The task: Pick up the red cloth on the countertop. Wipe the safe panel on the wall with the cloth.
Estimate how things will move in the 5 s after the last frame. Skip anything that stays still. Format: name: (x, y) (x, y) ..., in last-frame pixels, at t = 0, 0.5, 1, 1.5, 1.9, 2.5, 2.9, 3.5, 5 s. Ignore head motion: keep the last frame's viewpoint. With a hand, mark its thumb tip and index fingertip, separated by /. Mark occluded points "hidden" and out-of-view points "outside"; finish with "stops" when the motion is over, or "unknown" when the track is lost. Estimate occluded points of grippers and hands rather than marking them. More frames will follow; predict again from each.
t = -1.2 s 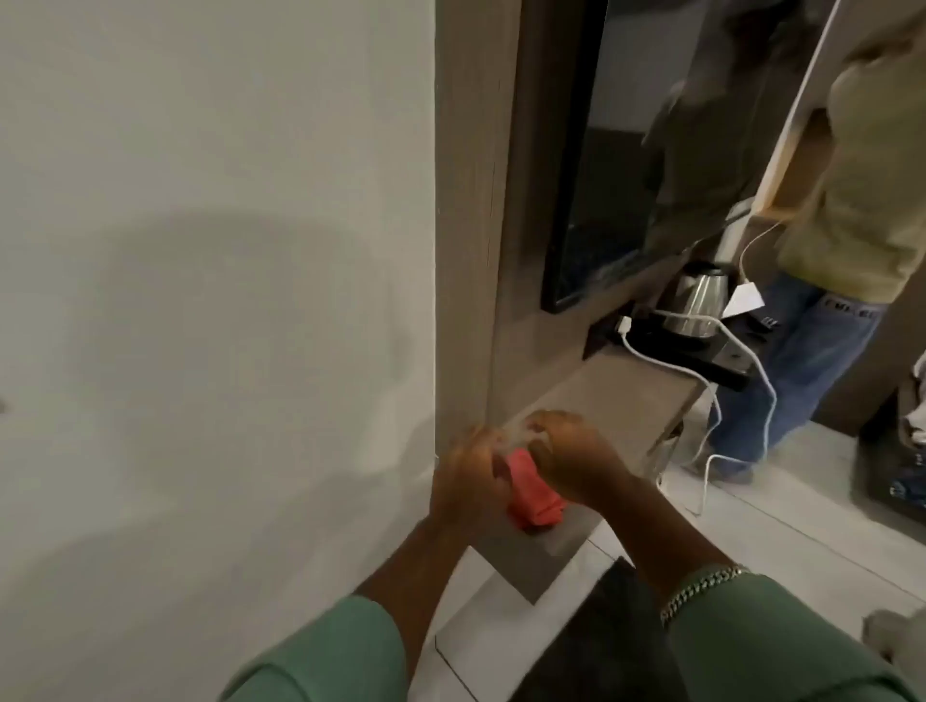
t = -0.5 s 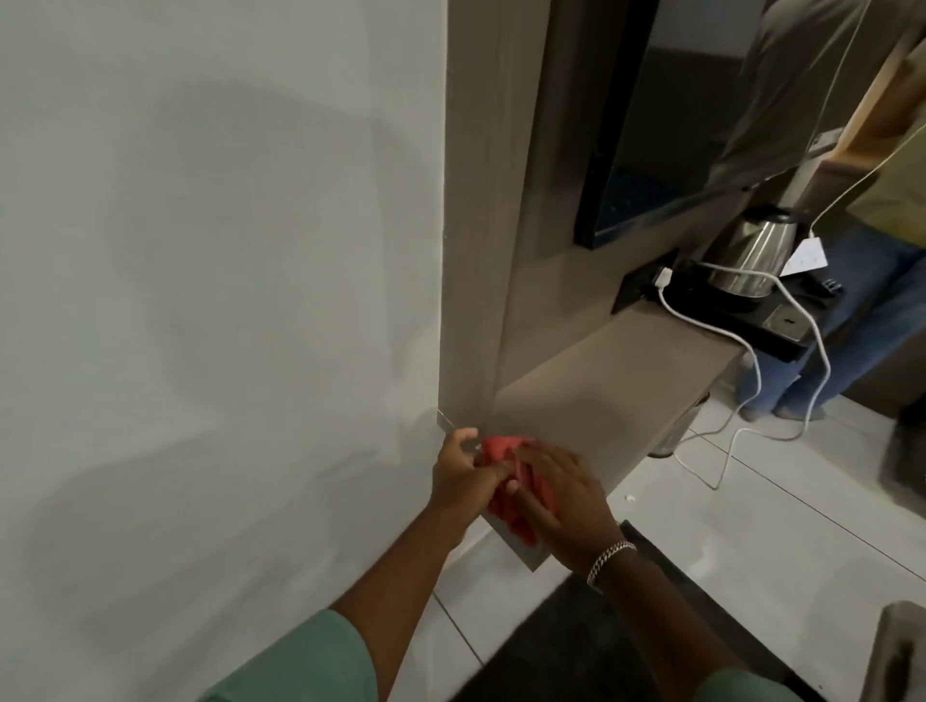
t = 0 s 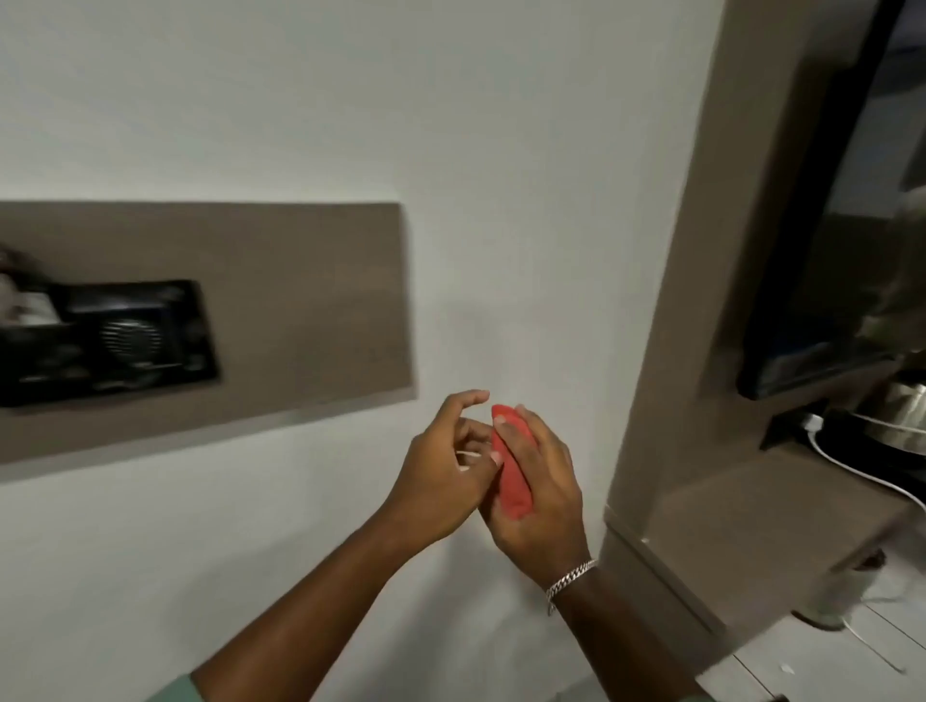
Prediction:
red cloth: (511, 460) (141, 342) (130, 341) (170, 338) (187, 346) (190, 396) (162, 415) (140, 341) (202, 456)
left hand: (496, 450)/(495, 396) outside outside outside outside outside outside outside (214, 444)/(211, 429)
right hand: (491, 482)/(504, 416) (124, 382)/(112, 289) (111, 343)/(137, 281) (163, 342)/(166, 281) (177, 348)/(235, 307) (184, 393)/(238, 349) (177, 415)/(201, 359) (177, 352)/(169, 286) (159, 525)/(247, 371)

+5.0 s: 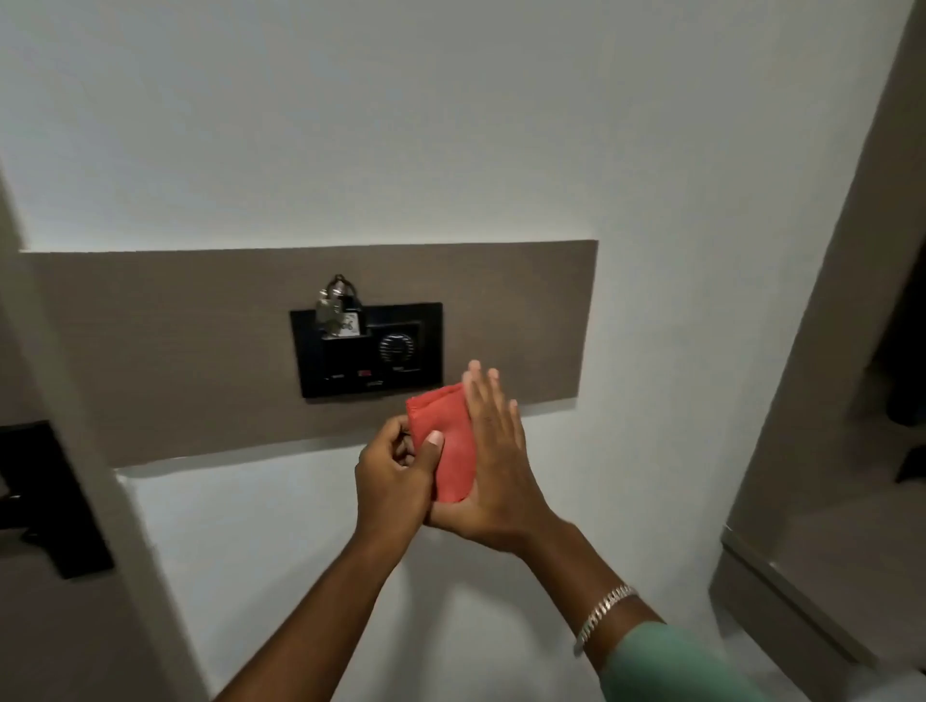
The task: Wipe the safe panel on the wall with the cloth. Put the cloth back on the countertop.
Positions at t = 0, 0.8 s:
red cloth: (443, 440) (823, 575)
left hand: (438, 432)/(435, 419) (811, 577)/(790, 563)
right hand: (406, 494)/(467, 372) (841, 583)/(836, 579)

